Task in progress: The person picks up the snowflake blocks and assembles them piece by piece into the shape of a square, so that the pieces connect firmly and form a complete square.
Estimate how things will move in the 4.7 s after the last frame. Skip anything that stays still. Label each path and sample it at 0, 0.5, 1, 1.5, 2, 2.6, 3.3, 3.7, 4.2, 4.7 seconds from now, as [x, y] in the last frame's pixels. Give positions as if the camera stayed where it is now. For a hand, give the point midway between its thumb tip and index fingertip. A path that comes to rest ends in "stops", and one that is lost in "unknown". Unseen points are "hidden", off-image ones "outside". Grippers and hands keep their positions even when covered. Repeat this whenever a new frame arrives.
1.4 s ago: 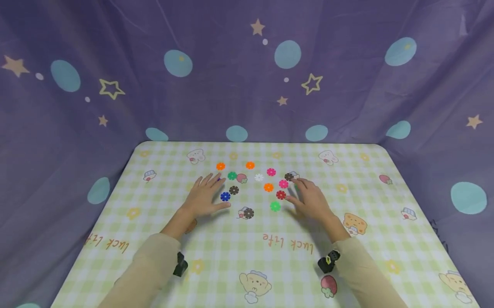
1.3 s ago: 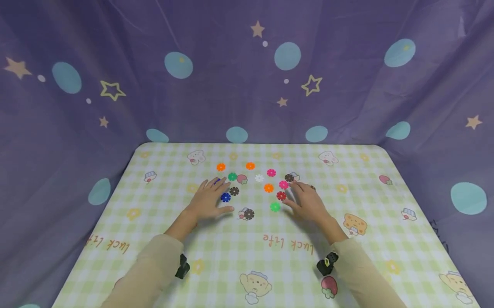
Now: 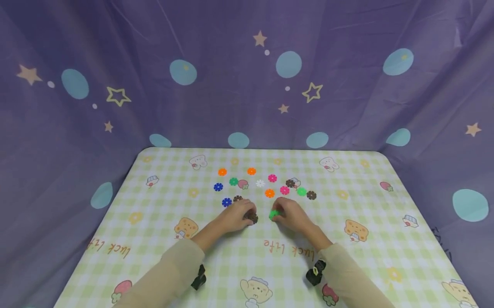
brown snowflake block: [253, 218] [256, 217] [258, 213] [258, 211] [258, 208] [246, 203] [241, 200] [242, 202] [246, 206] [250, 209]
light green snowflake block: [274, 215] [269, 217] [266, 212] [264, 211] [263, 208] [253, 202] [248, 198] [249, 200] [253, 204] [256, 208]
red snowflake block: [282, 200] [282, 200] [282, 200] [282, 200] [282, 200] [279, 207] [276, 214] [275, 219] [272, 218] [269, 213]
left hand: [249, 219] [251, 219] [253, 213] [253, 210] [253, 207] [240, 201] [234, 199] [235, 200] [239, 204] [243, 207]
right hand: [267, 215] [262, 215] [261, 211] [261, 211] [261, 208] [272, 199] [267, 216] [265, 221] [264, 218] [264, 211]

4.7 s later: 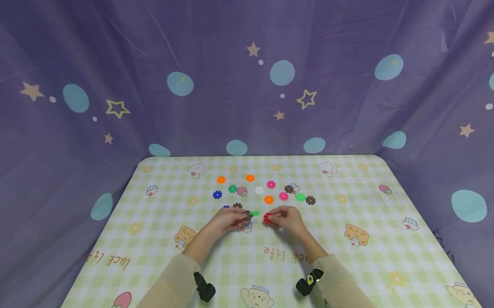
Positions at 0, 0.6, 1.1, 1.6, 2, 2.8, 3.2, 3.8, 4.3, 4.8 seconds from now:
brown snowflake block: [249, 216] [250, 217] [249, 218] [249, 218] [242, 216] [235, 212] [235, 213] [237, 215] [240, 217] [240, 217]
light green snowflake block: [255, 214] [256, 215] [256, 217] [255, 218] [249, 215] [241, 211] [242, 212] [243, 213] [246, 216] [246, 217]
red snowflake block: [268, 219] [266, 216] [265, 218] [262, 219] [258, 216] [249, 211] [250, 211] [251, 213] [253, 216] [254, 217]
orange snowflake block: [269, 199] [269, 199] [269, 199] [269, 199] [269, 199] [264, 208] [262, 222] [263, 222] [264, 223] [264, 217]
left hand: [241, 214] [243, 215] [244, 216] [242, 216] [237, 213] [229, 211] [229, 211] [230, 212] [233, 215] [234, 216]
right hand: [263, 217] [260, 214] [259, 217] [257, 216] [255, 211] [258, 216] [258, 224] [256, 223] [259, 222] [261, 218]

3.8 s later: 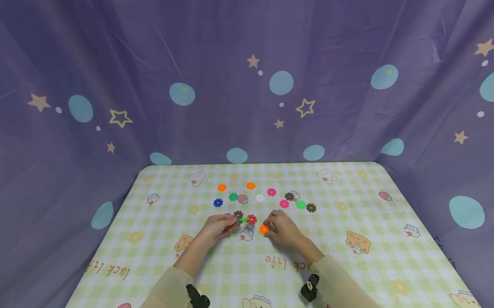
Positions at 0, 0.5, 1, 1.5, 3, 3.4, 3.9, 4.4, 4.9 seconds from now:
orange snowflake block: [264, 229] [265, 230] [265, 224] [266, 222] [264, 218] [260, 215] [259, 216] stops
pink snowflake block: [285, 204] [285, 204] [285, 204] [285, 204] [285, 204] [279, 207] [269, 226] stops
right hand: [257, 230] [260, 229] [262, 224] [263, 222] [269, 212] [271, 216] [262, 228] [262, 228] [264, 222]

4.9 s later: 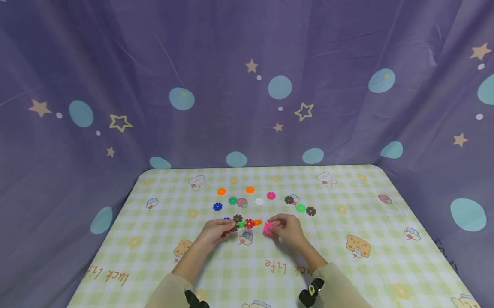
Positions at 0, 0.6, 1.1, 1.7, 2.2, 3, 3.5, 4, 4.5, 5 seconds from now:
brown snowflake block: [235, 227] [236, 226] [237, 226] [239, 227] [240, 226] [244, 203] [249, 196] [244, 196] [231, 194] [226, 192]
light green snowflake block: [242, 225] [242, 225] [244, 225] [245, 226] [246, 225] [249, 209] [251, 203] [246, 203] [233, 200] [228, 199]
red snowflake block: [249, 224] [250, 224] [251, 225] [253, 226] [254, 225] [253, 215] [253, 210] [248, 209] [235, 206] [230, 205]
orange snowflake block: [257, 222] [258, 223] [260, 224] [260, 225] [261, 225] [258, 222] [255, 217] [250, 217] [238, 213] [232, 211]
pink snowflake block: [269, 228] [268, 223] [269, 224] [269, 225] [268, 224] [262, 229] [258, 224] [253, 224] [240, 220] [234, 219]
left hand: [230, 224] [231, 223] [232, 224] [233, 224] [234, 223] [231, 214] [245, 223] [245, 223] [232, 220] [227, 219]
right hand: [263, 226] [264, 222] [265, 222] [264, 223] [264, 223] [259, 229] [256, 226] [251, 225] [276, 212] [295, 217]

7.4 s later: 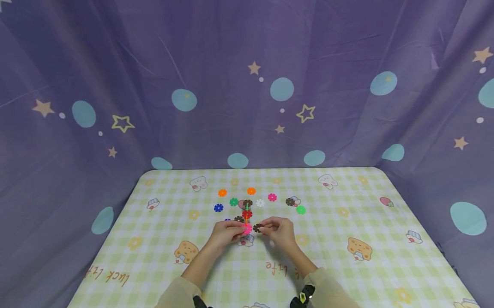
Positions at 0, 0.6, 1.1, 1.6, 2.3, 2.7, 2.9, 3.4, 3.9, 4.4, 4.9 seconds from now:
brown snowflake block: [248, 204] [248, 204] [250, 204] [246, 198] [240, 196] [240, 198] [238, 198] [239, 200] [244, 203] stops
light green snowflake block: [248, 209] [248, 209] [249, 210] [247, 205] [241, 202] [241, 204] [239, 204] [239, 205] [243, 208] [244, 207] [246, 205]
brown snowflake block: [258, 228] [258, 227] [256, 231] [257, 225] [250, 222] [250, 222] [248, 223] [249, 223] [250, 225] stops
light green snowflake block: [301, 210] [301, 210] [301, 210] [301, 210] [287, 216] [268, 234] [270, 230] [269, 231] [263, 227] stops
right hand: [254, 227] [255, 229] [253, 234] [253, 226] [273, 225] [258, 235] [262, 229] [261, 231] [259, 226] [257, 222] [256, 223]

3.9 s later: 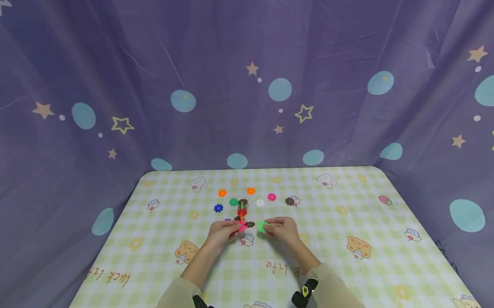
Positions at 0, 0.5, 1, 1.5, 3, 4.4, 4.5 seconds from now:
brown snowflake block: [243, 203] [244, 201] [245, 200] [246, 195] [219, 189] [233, 196] [234, 196]
light green snowflake block: [242, 208] [243, 206] [245, 205] [245, 202] [219, 195] [233, 202] [234, 202]
red snowflake block: [242, 213] [243, 212] [245, 212] [244, 208] [220, 202] [233, 208] [234, 209]
orange snowflake block: [242, 220] [243, 218] [244, 219] [244, 216] [222, 209] [234, 215] [234, 215]
pink snowflake block: [242, 227] [243, 226] [244, 227] [244, 224] [223, 217] [234, 223] [235, 223]
brown snowflake block: [250, 224] [251, 224] [252, 226] [252, 225] [231, 213] [242, 221] [243, 221]
light green snowflake block: [262, 227] [261, 224] [260, 225] [260, 225] [238, 211] [250, 221] [250, 221]
brown snowflake block: [238, 218] [238, 218] [238, 218] hidden [257, 226] [268, 232] [267, 230]
left hand: [235, 225] [236, 225] [237, 226] [236, 224] [215, 215] [227, 221] [227, 222]
right hand: [258, 225] [257, 222] [255, 222] [255, 223] [248, 235] [262, 231] [261, 229]

